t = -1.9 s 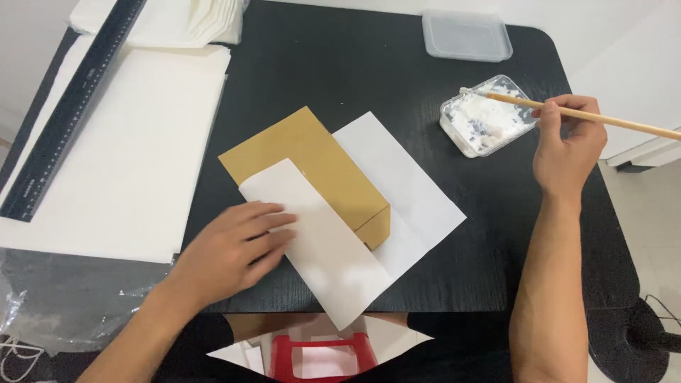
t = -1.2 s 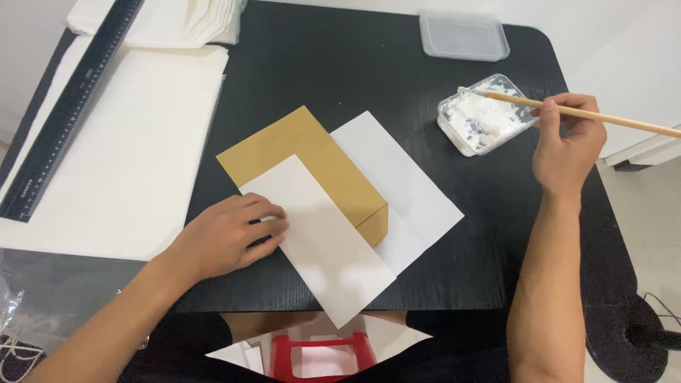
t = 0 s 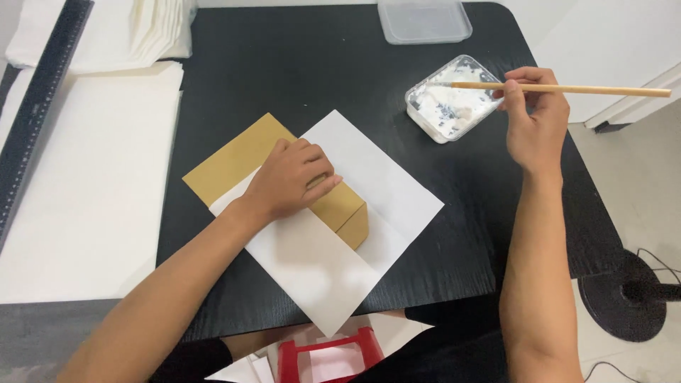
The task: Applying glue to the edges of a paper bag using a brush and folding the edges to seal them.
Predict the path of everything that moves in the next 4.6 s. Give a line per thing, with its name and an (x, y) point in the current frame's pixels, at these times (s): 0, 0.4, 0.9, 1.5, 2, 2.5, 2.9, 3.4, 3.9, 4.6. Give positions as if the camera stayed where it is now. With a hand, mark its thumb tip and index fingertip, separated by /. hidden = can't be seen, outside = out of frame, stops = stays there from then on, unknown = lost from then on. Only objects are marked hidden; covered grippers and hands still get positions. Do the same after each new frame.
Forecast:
long wooden glue brush: (551, 88) (546, 87) (548, 75) (510, 42) (515, 47) (544, 53) (561, 64) (546, 72) (543, 63) (554, 60)
left hand: (338, 177)/(324, 184) (343, 174)/(333, 181) (341, 174)/(340, 171) (339, 168)/(335, 173) stops
right hand: (510, 78)/(506, 79) (506, 79)/(504, 82) (501, 76)/(500, 79) (476, 58)/(472, 60) (468, 61)/(473, 67) (499, 61)/(498, 66) (532, 70)/(529, 66) (496, 64)/(498, 79) (490, 66)/(487, 73) (503, 59)/(498, 72)

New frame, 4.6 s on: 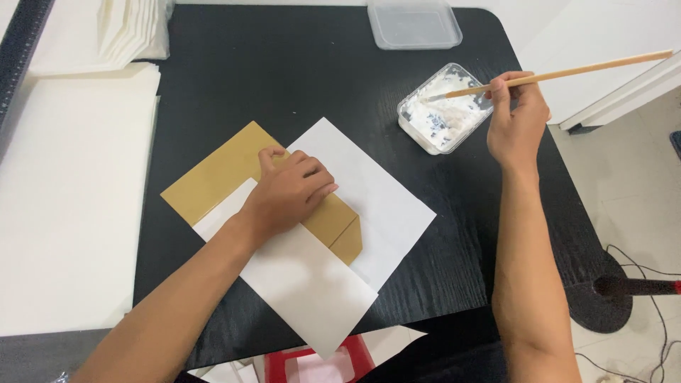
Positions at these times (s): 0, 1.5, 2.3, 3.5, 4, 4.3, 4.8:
long wooden glue brush: (548, 77) (557, 71) (572, 63) (500, 90) (460, 127) (419, 163) (399, 169)
left hand: (336, 187)/(327, 188) (329, 178)/(324, 191) (328, 178)/(324, 191) (332, 189)/(327, 187) (340, 194)/(338, 177) (338, 192)/(336, 166) (337, 192)/(335, 165)
right hand: (498, 73)/(492, 85) (503, 80)/(497, 89) (521, 72)/(512, 85) (472, 87)/(467, 88) (416, 118)/(416, 115) (388, 149)/(390, 144) (371, 156)/(377, 152)

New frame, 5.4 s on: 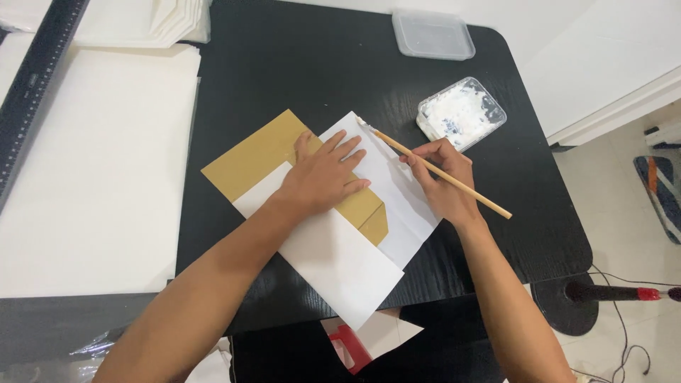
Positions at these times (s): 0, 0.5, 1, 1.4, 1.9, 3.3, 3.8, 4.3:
long wooden glue brush: (433, 168) (443, 173) (452, 182) (461, 191) (470, 202) (493, 232) (506, 245) (562, 244)
right hand: (409, 156)/(412, 151) (418, 165)/(419, 157) (427, 176)/(426, 166) (435, 186)/(432, 176) (443, 196)/(440, 186) (473, 228)/(465, 209) (485, 241)/(478, 221) (533, 238)/(527, 225)

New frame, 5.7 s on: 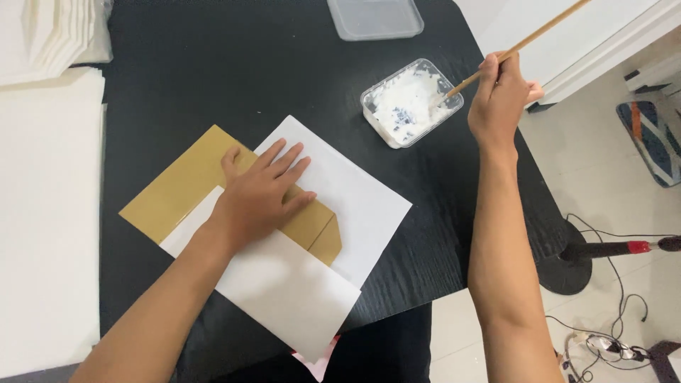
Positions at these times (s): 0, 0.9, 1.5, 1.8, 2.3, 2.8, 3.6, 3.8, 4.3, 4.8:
long wooden glue brush: (515, 49) (534, 61) (544, 64) (519, 61) (519, 69) (513, 65) (520, 73) (508, 79) (516, 81) (524, 83)
right hand: (495, 56)/(481, 70) (485, 79)/(477, 77) (491, 84)/(478, 87) (476, 85)/(463, 94) (471, 84)/(460, 91) (464, 87)/(457, 90) (485, 68)/(476, 74) (475, 71)/(467, 78) (481, 72)/(474, 87) (495, 69)/(480, 89)

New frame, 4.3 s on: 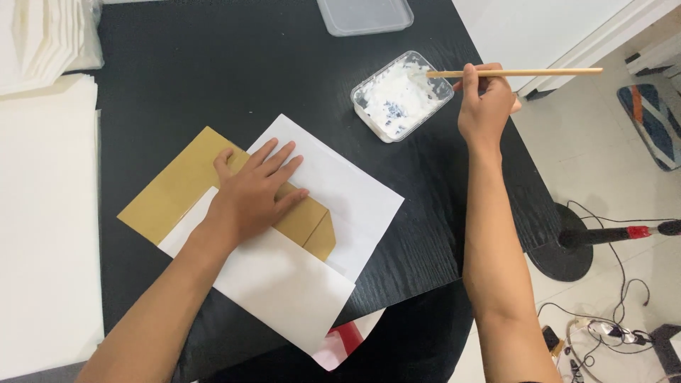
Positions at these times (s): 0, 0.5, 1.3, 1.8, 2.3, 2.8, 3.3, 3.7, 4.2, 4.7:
long wooden glue brush: (504, 72) (513, 73) (533, 131) (493, 204) (493, 213) (496, 234) (497, 250) (499, 260) (506, 268) (534, 226)
right hand: (469, 64)/(464, 79) (483, 60)/(470, 81) (486, 112)/(475, 119) (462, 194)/(460, 194) (456, 202)/(458, 199) (456, 218)/(456, 213) (457, 233)/(455, 228) (460, 242)/(454, 236) (470, 248)/(460, 247) (487, 210)/(487, 202)

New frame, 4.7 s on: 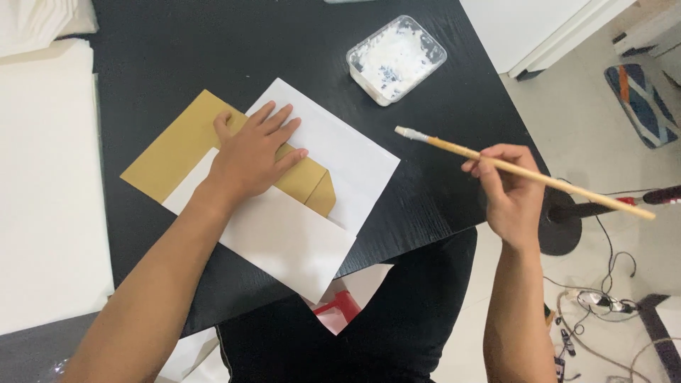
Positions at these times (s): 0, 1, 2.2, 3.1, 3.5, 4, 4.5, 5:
long wooden glue brush: (525, 172) (481, 9) (489, 15) (502, 17) (478, 17) (498, 19) (414, 42) (379, 63)
right hand: (480, 160)/(480, 153) (446, 14)/(444, 21) (455, 12)/(451, 26) (466, 14)/(457, 26) (441, 19)/(434, 32) (473, 13)/(459, 26) (377, 46)/(373, 55) (344, 61)/(342, 68)

